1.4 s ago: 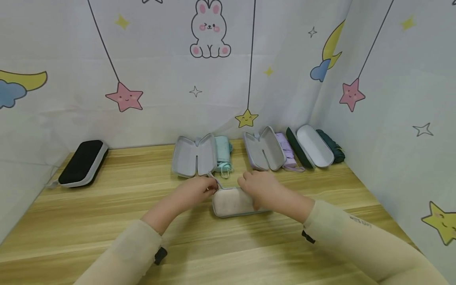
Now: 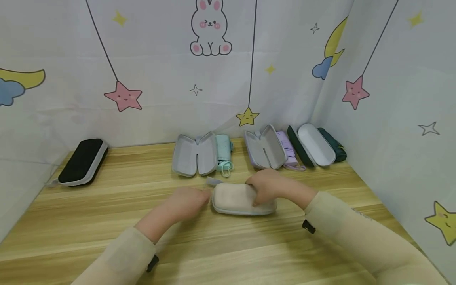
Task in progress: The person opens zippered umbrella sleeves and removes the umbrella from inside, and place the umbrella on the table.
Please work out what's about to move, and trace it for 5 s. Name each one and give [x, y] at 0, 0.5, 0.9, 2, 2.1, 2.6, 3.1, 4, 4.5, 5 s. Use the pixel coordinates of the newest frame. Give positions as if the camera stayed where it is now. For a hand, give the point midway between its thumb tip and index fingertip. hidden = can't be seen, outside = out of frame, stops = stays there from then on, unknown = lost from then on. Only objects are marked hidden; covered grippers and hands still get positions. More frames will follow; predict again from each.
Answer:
left hand: [201, 202] [209, 206] [221, 207] [226, 206] [226, 206] [224, 211] [218, 222] [221, 227] [219, 198] [222, 187]
right hand: [246, 194] [248, 195] [251, 198] [254, 206] [253, 206] [246, 209] [236, 205] [234, 209] [231, 223] [230, 229]

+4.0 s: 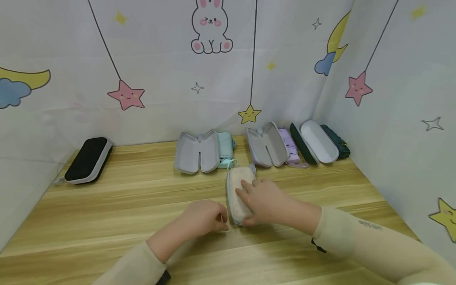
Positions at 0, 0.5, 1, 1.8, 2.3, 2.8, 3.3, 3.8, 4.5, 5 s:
beige zippered umbrella case: [243, 196] [242, 192] [243, 192] [245, 194] [244, 195] [239, 197] [235, 200] stops
left hand: [223, 224] [222, 196] [224, 185] [225, 182] [224, 182] [219, 184] [215, 186] stops
right hand: [236, 206] [233, 220] [232, 226] [236, 230] [240, 228] [248, 230] [254, 225] [257, 218] [252, 199] [250, 189]

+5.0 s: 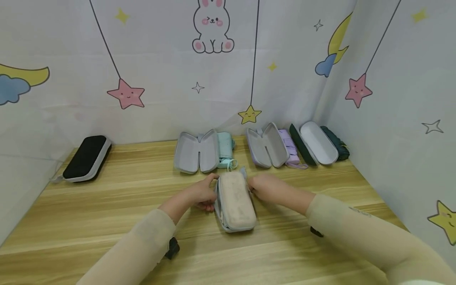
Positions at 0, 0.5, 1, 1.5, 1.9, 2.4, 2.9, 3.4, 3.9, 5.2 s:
beige zippered umbrella case: [236, 201] [236, 201] [234, 202] [236, 201] [237, 201] [239, 201] [240, 201] [245, 203] [248, 203] [230, 203]
beige folded umbrella: hidden hidden hidden hidden hidden [235, 202] [235, 204] [237, 208] [238, 207] [246, 179]
left hand: [214, 187] [214, 187] [213, 188] [214, 185] [217, 183] [215, 184] [213, 186] [214, 195] [217, 194] [198, 186]
right hand: [249, 190] [248, 184] [236, 190] [223, 205] [227, 212] [243, 208] [240, 206] [234, 208] [236, 207] [251, 182]

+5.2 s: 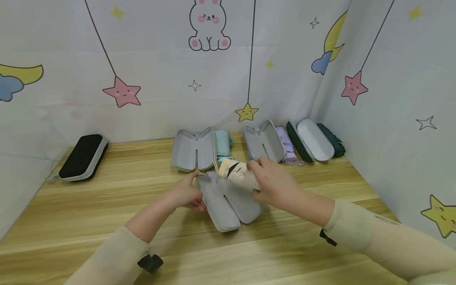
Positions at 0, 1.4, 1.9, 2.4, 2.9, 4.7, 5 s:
beige zippered umbrella case: [228, 200] [210, 198] [206, 196] [206, 196] [201, 199] hidden [157, 210]
beige folded umbrella: [244, 176] [249, 184] [246, 192] [248, 192] [238, 195] [194, 209] [193, 209]
left hand: [196, 183] [219, 221] [215, 220] [211, 225] [204, 226] unknown
right hand: [248, 180] [247, 180] [241, 189] [248, 198] [234, 203] [193, 219] [191, 220]

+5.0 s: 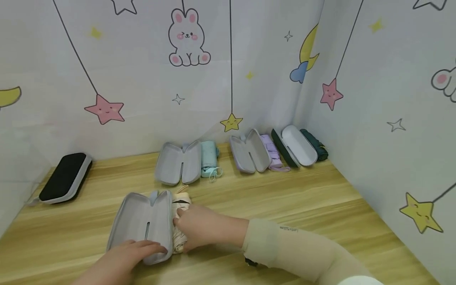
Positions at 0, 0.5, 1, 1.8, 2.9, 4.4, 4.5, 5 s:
beige zippered umbrella case: [142, 227] [123, 233] [112, 231] [108, 210] [108, 188] [114, 171] stops
beige folded umbrella: [181, 223] [164, 227] [152, 225] [145, 208] [142, 190] [146, 171] stops
left hand: [157, 265] [140, 263] [131, 256] [122, 233] [128, 196] [132, 177] [132, 176] [119, 171]
right hand: [179, 235] [162, 238] [150, 234] [141, 217] [138, 203] [144, 182] [145, 181] [156, 181]

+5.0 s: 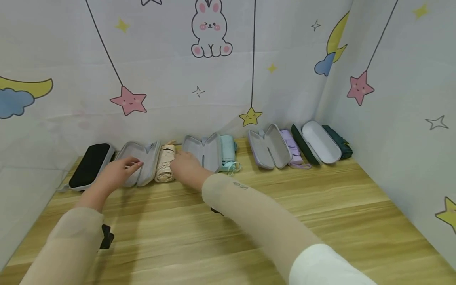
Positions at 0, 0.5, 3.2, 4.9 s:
left hand: [141, 162] [117, 162] unknown
right hand: [175, 173] [179, 174] [245, 195] [241, 190]

